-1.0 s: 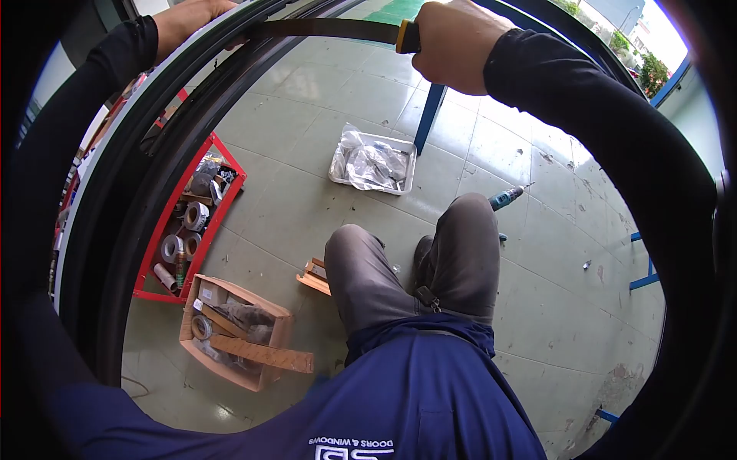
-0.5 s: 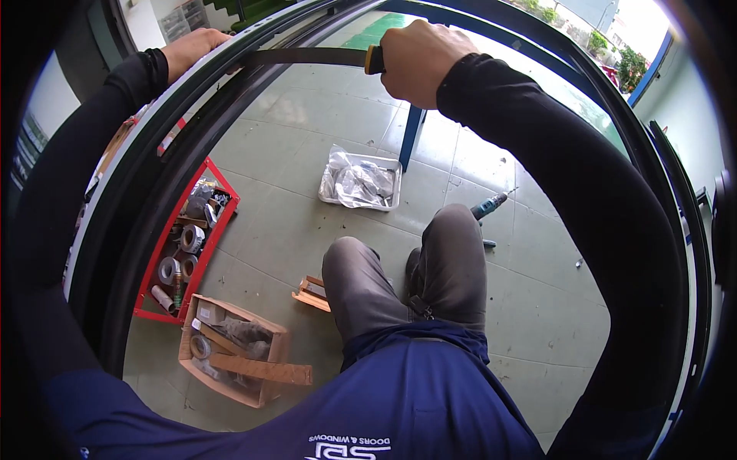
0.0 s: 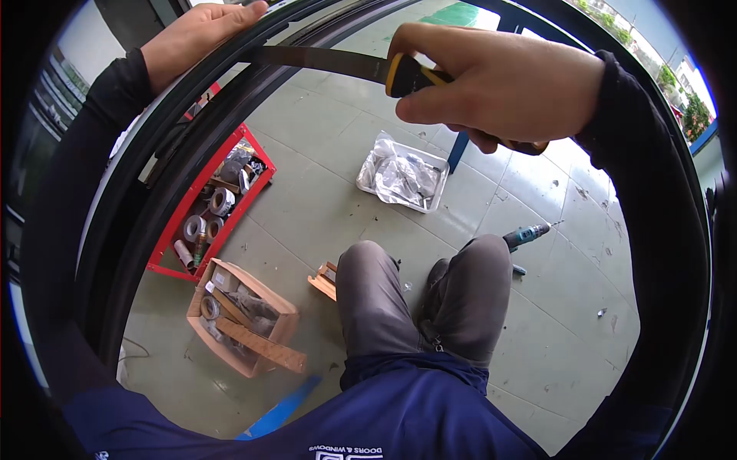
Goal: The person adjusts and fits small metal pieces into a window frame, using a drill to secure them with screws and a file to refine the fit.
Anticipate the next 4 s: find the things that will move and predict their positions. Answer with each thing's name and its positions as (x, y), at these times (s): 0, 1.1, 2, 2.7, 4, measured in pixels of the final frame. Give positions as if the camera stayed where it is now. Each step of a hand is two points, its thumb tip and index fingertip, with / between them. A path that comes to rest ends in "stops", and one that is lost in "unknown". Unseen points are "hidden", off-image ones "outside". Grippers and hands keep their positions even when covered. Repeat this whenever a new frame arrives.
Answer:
flat metal file with black and yellow handle: (359, 66) (361, 81) (393, 133) (421, 199) (407, 198)
left hand: (257, 19)/(261, 36) (276, 5)/(268, 24) (252, 4)/(255, 26) (239, 2)/(247, 27) (249, 6)/(244, 17)
right hand: (409, 108)/(416, 78) (457, 128)/(373, 95) (475, 205)/(421, 152) (417, 226)/(415, 223) (404, 215)/(403, 216)

